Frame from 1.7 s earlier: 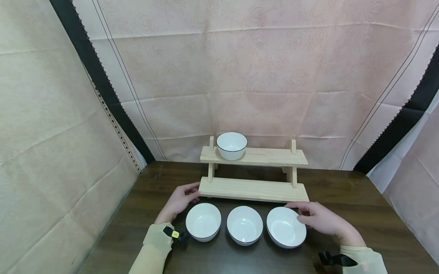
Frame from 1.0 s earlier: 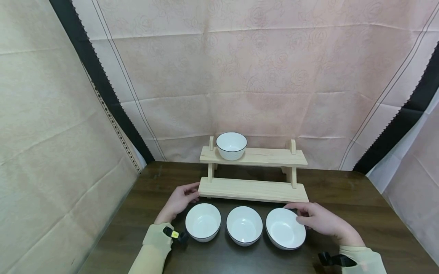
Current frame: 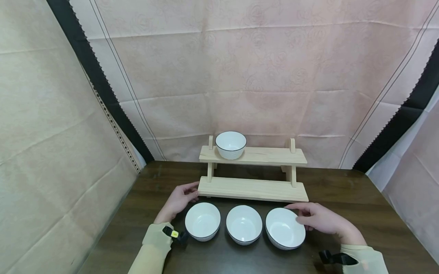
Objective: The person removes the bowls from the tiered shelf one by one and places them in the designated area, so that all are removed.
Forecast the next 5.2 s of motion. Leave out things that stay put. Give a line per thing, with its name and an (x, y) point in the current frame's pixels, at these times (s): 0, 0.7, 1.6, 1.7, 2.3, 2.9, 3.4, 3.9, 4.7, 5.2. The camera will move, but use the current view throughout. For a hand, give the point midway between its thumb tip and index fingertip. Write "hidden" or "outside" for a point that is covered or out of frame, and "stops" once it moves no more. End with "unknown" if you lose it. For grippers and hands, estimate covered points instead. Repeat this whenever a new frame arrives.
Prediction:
right hand: (289, 214) (291, 203) (268, 167) (265, 163) (256, 150) (247, 149) (241, 142) stops

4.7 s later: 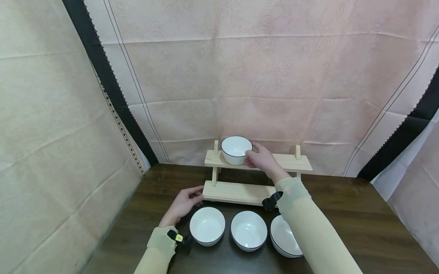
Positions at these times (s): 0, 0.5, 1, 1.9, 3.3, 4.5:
white bowl with dark rim: (237, 149) (237, 150) (238, 150) (245, 153) (293, 190) (317, 209)
right hand: (246, 147) (247, 147) (249, 149) (256, 152) (307, 190) (324, 197)

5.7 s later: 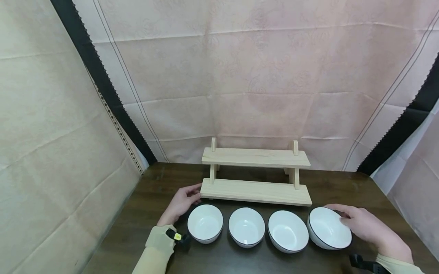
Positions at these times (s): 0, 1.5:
right hand: (330, 213) (337, 220)

